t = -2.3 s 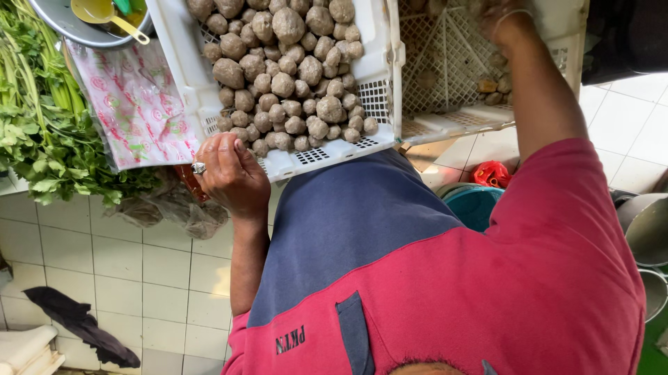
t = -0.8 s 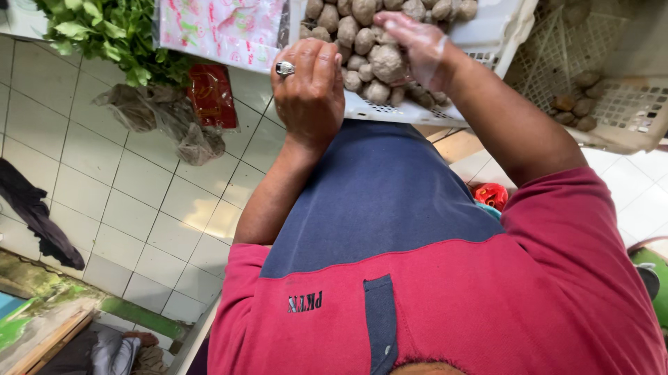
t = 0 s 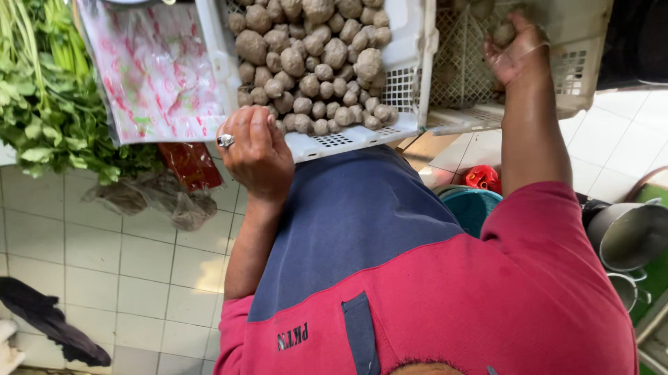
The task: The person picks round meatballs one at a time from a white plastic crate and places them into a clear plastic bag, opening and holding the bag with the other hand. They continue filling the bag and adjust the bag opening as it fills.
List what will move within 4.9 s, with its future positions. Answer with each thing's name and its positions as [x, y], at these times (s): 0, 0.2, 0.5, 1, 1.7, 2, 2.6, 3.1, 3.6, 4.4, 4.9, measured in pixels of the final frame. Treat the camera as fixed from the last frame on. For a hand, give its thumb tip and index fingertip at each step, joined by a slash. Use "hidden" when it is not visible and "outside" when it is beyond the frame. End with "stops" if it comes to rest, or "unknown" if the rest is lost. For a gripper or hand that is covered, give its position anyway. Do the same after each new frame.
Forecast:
large lumpy meatball: [368, 65] [368, 65] [368, 65] [365, 63] [334, 95] [320, 110] stops
left hand: [271, 115]/[265, 109] [278, 109]/[274, 104] [287, 100]/[283, 96] [275, 111]/[268, 104] [262, 136]/[249, 120] [256, 140]/[243, 124] [253, 130]/[243, 118] [264, 126]/[257, 114] [264, 126]/[258, 118] [260, 136]/[253, 127] [260, 141]/[253, 132]
right hand: [515, 6]/[505, 11] outside/[506, 0] outside [372, 68]/[370, 49] [299, 120]/[286, 101] [346, 134]/[338, 123] [467, 17]/outside [389, 113]/[394, 112] [370, 131]/[353, 110] [338, 136]/[348, 117] [340, 139]/[358, 121]

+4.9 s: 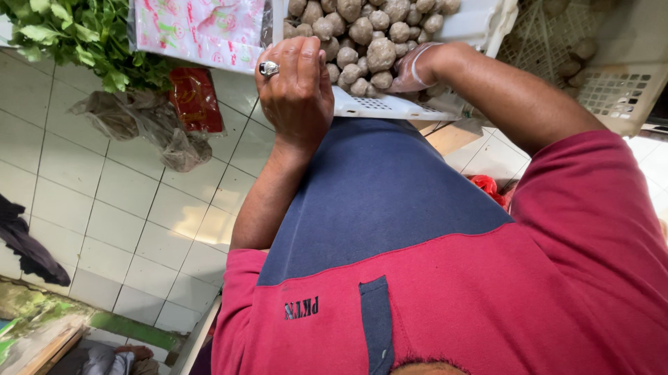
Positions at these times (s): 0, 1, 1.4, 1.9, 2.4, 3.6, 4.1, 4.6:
left hand: [319, 51]/[315, 37] [322, 36]/[318, 23] [326, 39]/[321, 26] [323, 34]/[317, 21] [338, 31]/[333, 21] [348, 24]/[342, 12] [364, 31]/[359, 17] [366, 30]/[360, 15]
right hand: [385, 93]/[406, 81] [428, 16]/[426, 12] [429, 84]/[415, 79] outside [453, 22]/[454, 12] [381, 10]/outside outside outside

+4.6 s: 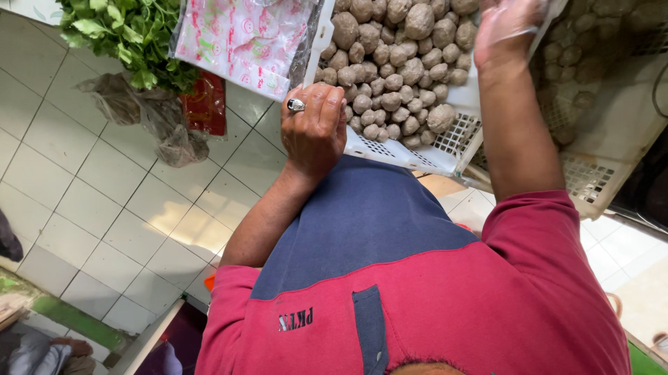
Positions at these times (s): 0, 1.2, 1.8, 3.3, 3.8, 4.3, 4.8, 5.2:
clear plastic bag: hidden hidden hidden [334, 184] [346, 186] [301, 160] [212, 152] [208, 135]
left hand: [343, 100]/[340, 89] [288, 97]/[290, 83] [298, 139]/[291, 126] [345, 210]/[327, 172] [348, 201]/[357, 165] [251, 141]/[252, 134] [229, 184]/[197, 153] [177, 140]/[173, 119]
right hand: outside [416, 127]/[412, 109] [438, 127]/[442, 115] [344, 183]/[339, 176] [367, 183]/[364, 170] [366, 149]/[356, 140] [255, 135]/[255, 132] [283, 145]/[283, 125]

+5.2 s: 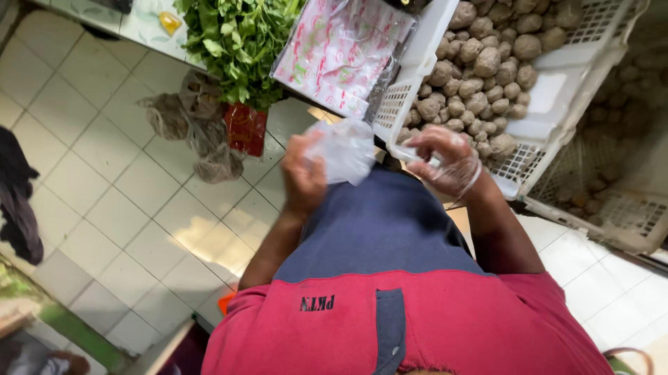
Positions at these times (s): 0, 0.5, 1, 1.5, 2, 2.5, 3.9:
clear plastic bag: [342, 150] [235, 50] [300, 123] [380, 158] [366, 161] [372, 181] [401, 139]
left hand: [314, 152]/[317, 133] [300, 75]/[304, 67] [353, 137]/[349, 126] [423, 196]/[426, 194] [395, 184]/[399, 182] [403, 221]/[408, 219] [417, 189]/[416, 148]
right hand: [409, 163]/[412, 146] [483, 133]/[490, 123] [456, 37]/[474, 24] [490, 22]/[482, 32] [484, 46]/[494, 31] [410, 35]/[417, 38] [486, 158]/[480, 147]

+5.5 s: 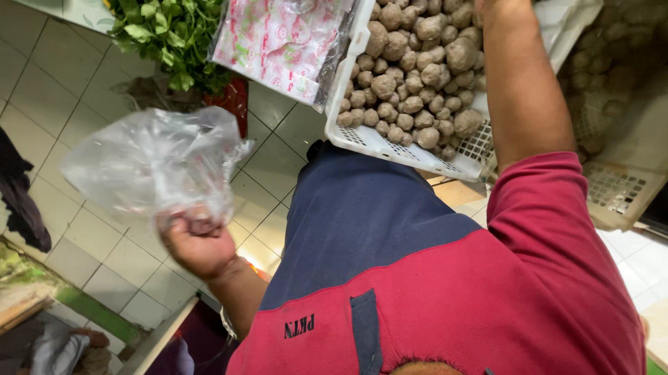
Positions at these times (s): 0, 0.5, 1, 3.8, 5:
clear plastic bag: [162, 165] [259, 131] [258, 107] [253, 101] [255, 98]
left hand: [182, 221]/[180, 216] [322, 146]/[308, 121] [336, 134]/[323, 104] stops

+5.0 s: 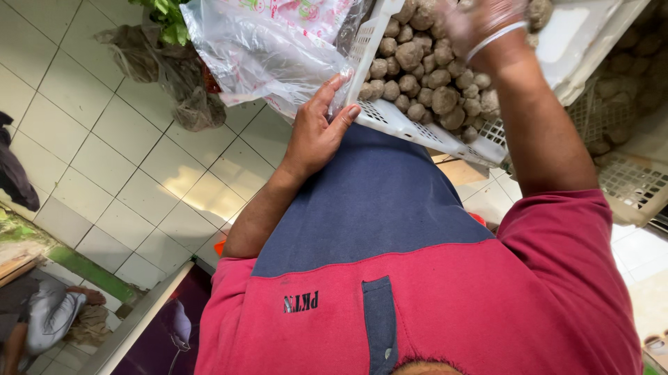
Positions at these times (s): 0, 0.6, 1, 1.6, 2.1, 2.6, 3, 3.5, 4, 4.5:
clear plastic bag: [266, 57] [265, 56] [265, 58] [282, 64] [280, 69] [276, 67] [272, 64] stops
right hand: [441, 26]/[445, 10] [398, 79]/[366, 68] [437, 93]/[416, 60] [615, 56]/[627, 45] [396, 78]/[394, 74] [406, 53]/[398, 44] [415, 92]/[383, 87] [410, 67]/[427, 46] [411, 60]/[407, 58] [429, 64]/[401, 40]

